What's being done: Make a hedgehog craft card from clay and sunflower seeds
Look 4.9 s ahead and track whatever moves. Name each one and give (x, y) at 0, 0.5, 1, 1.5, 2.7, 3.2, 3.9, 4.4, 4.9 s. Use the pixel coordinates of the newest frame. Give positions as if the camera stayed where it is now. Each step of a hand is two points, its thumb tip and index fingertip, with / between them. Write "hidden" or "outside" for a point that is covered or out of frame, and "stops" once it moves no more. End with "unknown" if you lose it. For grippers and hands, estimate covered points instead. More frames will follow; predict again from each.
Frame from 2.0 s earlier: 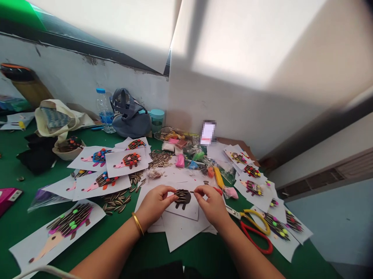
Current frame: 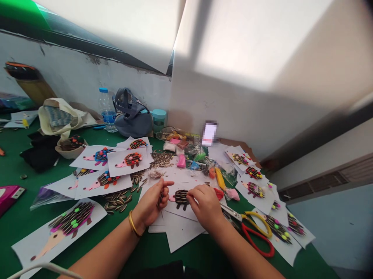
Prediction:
small bunch of sunflower seeds: hidden (167, 200) hidden hidden hidden (164, 202) (159, 198) hidden hidden
striped sunflower seed: hidden (174, 195) (181, 200) (192, 194) hidden hidden hidden hidden hidden
striped sunflower seed: hidden hidden hidden hidden hidden hidden (195, 191) (191, 201) (189, 201)
left hand: (165, 178)/(174, 183) (161, 178)/(178, 184) (181, 196)/(178, 202) (180, 196)/(178, 195) (173, 207)/(172, 191) (162, 178)/(176, 183) (159, 177)/(168, 181) (159, 179)/(165, 183) (159, 179)/(165, 184)
right hand: (190, 195)/(188, 197) (178, 199)/(176, 196) (182, 200)/(178, 198) (196, 194)/(194, 197) (190, 197)/(190, 199) (189, 196)/(187, 197) (196, 193)/(193, 190) (195, 201)/(193, 202) (193, 201)/(191, 203)

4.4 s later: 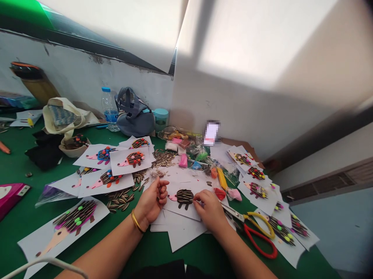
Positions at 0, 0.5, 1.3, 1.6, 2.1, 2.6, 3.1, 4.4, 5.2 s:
striped sunflower seed: hidden hidden hidden (173, 203) (196, 190) (192, 192) (190, 192) hidden hidden
left hand: (161, 178)/(167, 183) (161, 178)/(167, 183) (160, 176)/(174, 179) (162, 176)/(181, 181) (179, 196)/(177, 188) (176, 208)/(177, 188) (177, 208)/(178, 189) (164, 177)/(184, 184) (186, 199)/(189, 203)
right hand: (197, 201)/(194, 201) (194, 201)/(192, 202) (187, 203)/(184, 201) (175, 204)/(172, 202) (200, 191)/(196, 191) (197, 193)/(193, 193) (196, 194)/(192, 194) (185, 199)/(180, 194) (191, 201)/(187, 200)

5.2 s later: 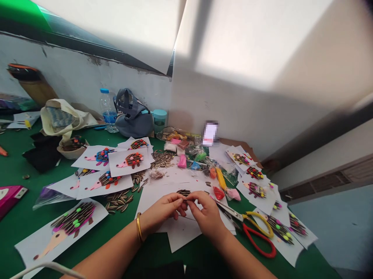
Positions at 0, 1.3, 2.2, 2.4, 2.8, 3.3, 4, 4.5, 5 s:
handful of sunflower seeds: hidden hidden hidden hidden hidden hidden hidden (135, 175) (150, 179)
striped sunflower seed: (185, 200) (193, 195) (191, 195) hidden hidden hidden hidden hidden hidden
left hand: (185, 200)/(188, 204) (176, 209)/(179, 188) (176, 209)/(179, 187) (176, 209)/(179, 188) (174, 198)/(174, 187) (149, 180)/(144, 174) (140, 176)/(137, 178) (139, 165)/(137, 172) (154, 171)/(154, 173)
right hand: (190, 201)/(186, 201) (197, 196)/(196, 199) (196, 196)/(195, 198) (196, 196)/(195, 197) (202, 200)/(199, 199) (202, 200)/(198, 196) (201, 200)/(198, 197) (201, 201)/(198, 200) (199, 203)/(195, 203)

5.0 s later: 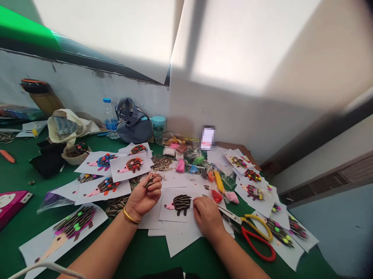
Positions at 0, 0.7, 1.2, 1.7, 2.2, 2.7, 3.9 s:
handful of sunflower seeds: (149, 182) (159, 193) (167, 201) (169, 207) (159, 197) stops
left hand: (153, 175)/(153, 177) (164, 184)/(163, 189) (172, 189)/(173, 198) (176, 193)/(173, 202) (166, 184)/(165, 189) (165, 183)/(163, 188) (164, 185)/(171, 185)
right hand: (197, 206)/(193, 206) (198, 205)/(194, 202) (177, 209)/(175, 206) (175, 206)/(172, 206) (197, 200)/(194, 196) (195, 201)/(191, 203) (195, 199)/(190, 198)

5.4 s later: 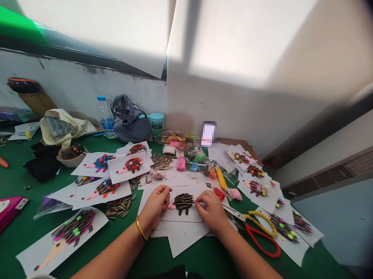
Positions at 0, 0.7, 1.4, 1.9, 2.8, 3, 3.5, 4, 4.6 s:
striped sunflower seed: hidden hidden hidden (171, 201) (182, 200) (185, 204) (197, 205) (193, 205) (192, 204)
left hand: (172, 187)/(171, 191) (173, 187)/(172, 192) (171, 194)/(175, 190) (174, 192)/(178, 191) (181, 197)/(177, 206) (186, 202)/(181, 209) (176, 191)/(176, 193) (176, 191)/(176, 193) (182, 212)/(191, 205)
right hand: (198, 202)/(197, 205) (196, 201)/(194, 204) (195, 201)/(191, 202) (180, 203)/(176, 199) (185, 203)/(184, 202) (188, 205)/(188, 208) (203, 205)/(200, 207) (199, 204)/(197, 206) (195, 203)/(195, 205)

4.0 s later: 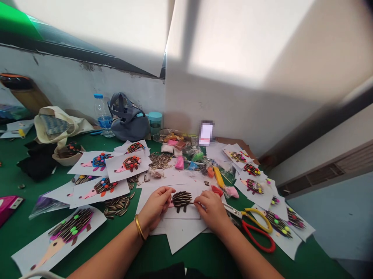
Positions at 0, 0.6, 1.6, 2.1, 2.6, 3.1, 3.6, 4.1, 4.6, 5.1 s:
left hand: (175, 189)/(175, 191) (180, 209)/(189, 203) (170, 196)/(174, 191) (169, 195)/(173, 191) (170, 198)/(176, 194) (170, 200)/(175, 194) (169, 199)/(175, 194) (159, 185)/(159, 180) (136, 173)/(140, 169) (160, 183)/(163, 179)
right hand: (197, 202)/(195, 204) (194, 201)/(194, 203) (193, 203)/(190, 204) (192, 202)/(189, 204) (193, 202)/(189, 204) (197, 196)/(190, 192) (198, 198)/(189, 188) (200, 199)/(191, 189) stops

